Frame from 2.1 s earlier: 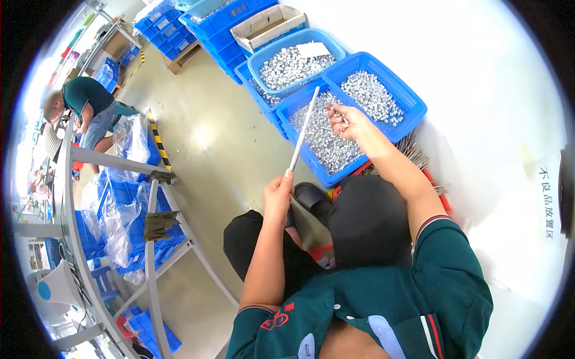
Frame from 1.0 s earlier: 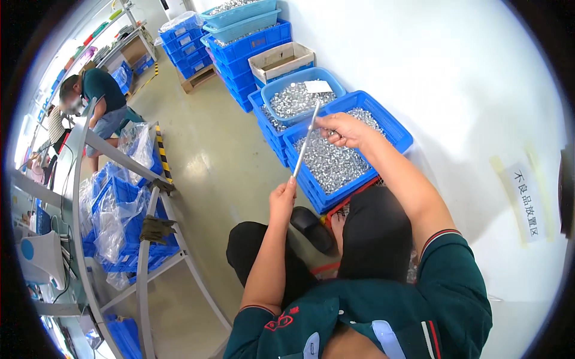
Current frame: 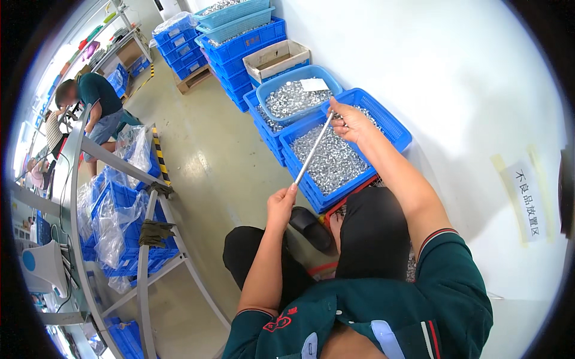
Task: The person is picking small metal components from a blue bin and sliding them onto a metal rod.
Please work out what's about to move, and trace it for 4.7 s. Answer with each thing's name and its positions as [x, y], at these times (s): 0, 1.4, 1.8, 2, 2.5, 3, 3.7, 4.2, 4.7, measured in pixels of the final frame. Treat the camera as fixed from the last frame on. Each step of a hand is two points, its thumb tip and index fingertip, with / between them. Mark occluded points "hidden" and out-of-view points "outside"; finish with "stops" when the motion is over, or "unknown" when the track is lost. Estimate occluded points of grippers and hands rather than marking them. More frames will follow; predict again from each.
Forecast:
thin metal rod: [314, 149] [306, 147] [310, 149] [309, 150] [309, 150] [310, 150] [310, 148] [308, 150] [300, 141]
handful of small metal rings: [341, 120] [339, 130] [342, 127] [340, 126] [343, 123] [339, 131] [344, 123] [340, 122] [328, 138]
right hand: [333, 98]/[331, 110] [330, 124]/[325, 125] [330, 113]/[326, 117] [331, 113]/[325, 117] [332, 110]/[328, 112] [320, 124]/[321, 126] [333, 107]/[332, 114] [326, 108]/[327, 112] [315, 123]/[313, 131]

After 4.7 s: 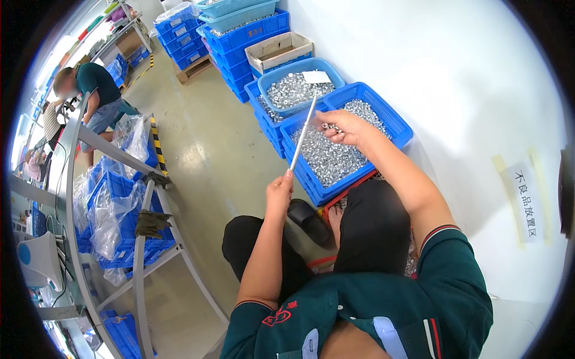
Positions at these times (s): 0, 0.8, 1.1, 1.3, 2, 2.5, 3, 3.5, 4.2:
thin metal rod: [304, 132] [314, 141] [313, 142] [312, 144] [309, 137] [315, 139] [304, 135] stops
handful of small metal rings: [332, 129] [347, 116] [346, 113] [345, 114] [347, 115] [347, 115] [332, 124] [346, 115] [329, 134]
right hand: [319, 114]/[316, 122] [334, 99]/[332, 104] [331, 100]/[330, 105] [330, 102]/[331, 109] [336, 101]/[334, 107] [339, 96]/[333, 102] [323, 105]/[316, 118] [337, 97]/[333, 105] [316, 123]/[316, 128]

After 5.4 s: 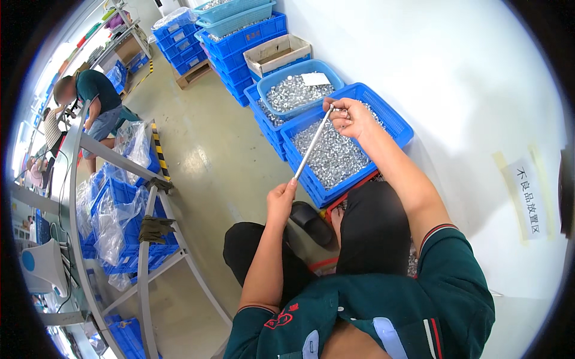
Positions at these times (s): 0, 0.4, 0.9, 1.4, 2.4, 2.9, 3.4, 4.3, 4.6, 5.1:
thin metal rod: [314, 144] [312, 141] [303, 139] [311, 144] [312, 144] [295, 137] [293, 143] [316, 150] stops
handful of small metal rings: [343, 114] [343, 114] [338, 126] [343, 117] [342, 117] [340, 129] [326, 147] [337, 138] [344, 128] [352, 120]
right hand: [334, 104]/[327, 102] [331, 102]/[325, 103] [325, 118]/[321, 120] [336, 99]/[331, 107] [330, 101]/[325, 108] [327, 115]/[326, 121] [324, 136]/[322, 140] [336, 125]/[331, 130] [340, 111]/[337, 118] [342, 102]/[334, 117]

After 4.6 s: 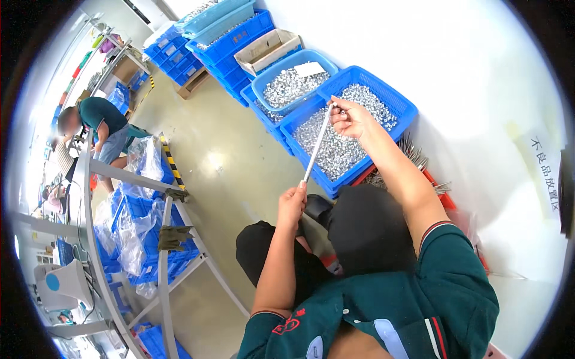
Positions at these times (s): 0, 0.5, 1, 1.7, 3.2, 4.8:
thin metal rod: [318, 144] [316, 140] [307, 145] [313, 161] [317, 164] [326, 139]
handful of small metal rings: [341, 114] [343, 106] [339, 124] [337, 117] [339, 129] hidden
left hand: [303, 181]/[303, 199] [297, 182]/[299, 197] [291, 185]/[294, 202] [297, 192]/[299, 207] [300, 195]/[301, 209] [303, 166]/[309, 185]
right hand: [334, 97]/[332, 105] [329, 88]/[324, 105] [330, 113]/[329, 119] [328, 118]/[329, 121] [338, 118]/[335, 123] [335, 123]/[319, 127]

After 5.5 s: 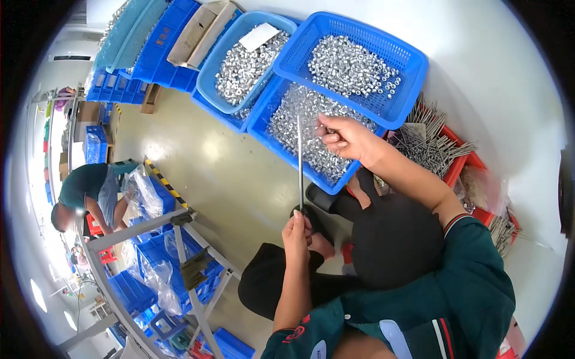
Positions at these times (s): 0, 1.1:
thin metal rod: [301, 162] [310, 172]
right hand: [321, 116]/[319, 125] [314, 124]/[310, 137]

